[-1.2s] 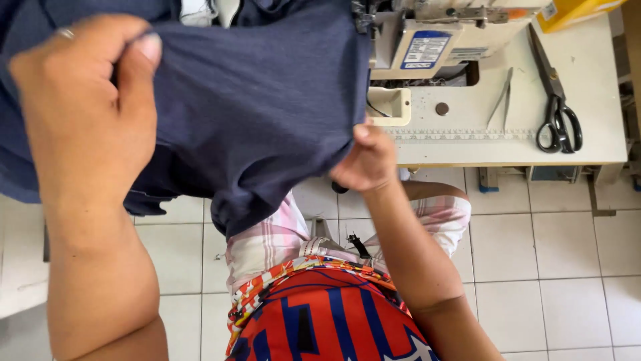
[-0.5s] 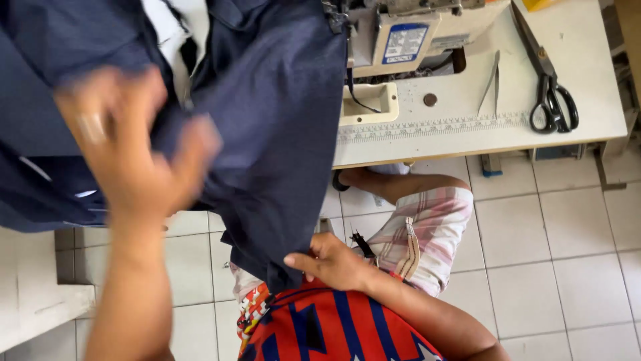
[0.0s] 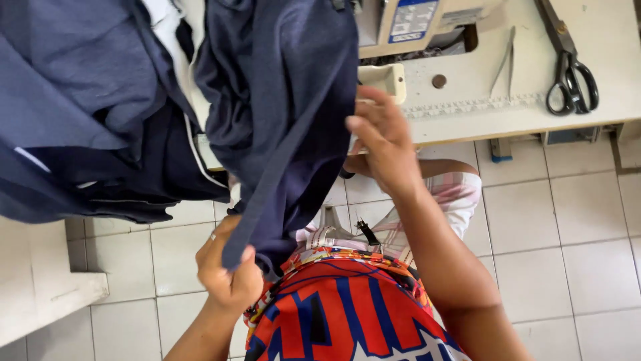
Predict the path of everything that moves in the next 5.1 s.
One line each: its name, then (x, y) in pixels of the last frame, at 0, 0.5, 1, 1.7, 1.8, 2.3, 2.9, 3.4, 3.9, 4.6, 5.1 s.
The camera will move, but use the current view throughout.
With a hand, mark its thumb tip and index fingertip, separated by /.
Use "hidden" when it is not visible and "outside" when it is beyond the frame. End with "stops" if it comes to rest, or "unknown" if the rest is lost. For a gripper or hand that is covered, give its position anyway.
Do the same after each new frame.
navy blue garment with white trim: (275, 110) (286, 118) (292, 125) (300, 126) (303, 123) (295, 89) (270, 67) (272, 62) (281, 76) (230, 94) (234, 86)
left hand: (254, 247)/(252, 236) (323, 265)/(328, 233) (316, 262)/(331, 231) (326, 36)/(312, 20) (324, 28)/(311, 2) (325, 8)/outside outside (164, 42)/outside (146, 119)/(73, 70) (180, 180)/(116, 156) (186, 170)/(162, 136)
right hand: (348, 126)/(356, 103) (328, 218)/(319, 216) (349, 212)/(323, 211) (340, 200)/(336, 213) (341, 189)/(332, 197) (339, 118)/(323, 122) (335, 96)/(330, 101) (330, 112)/(319, 112) (300, 211)/(295, 198) (204, 73)/(226, 70) (268, 176)/(250, 176)

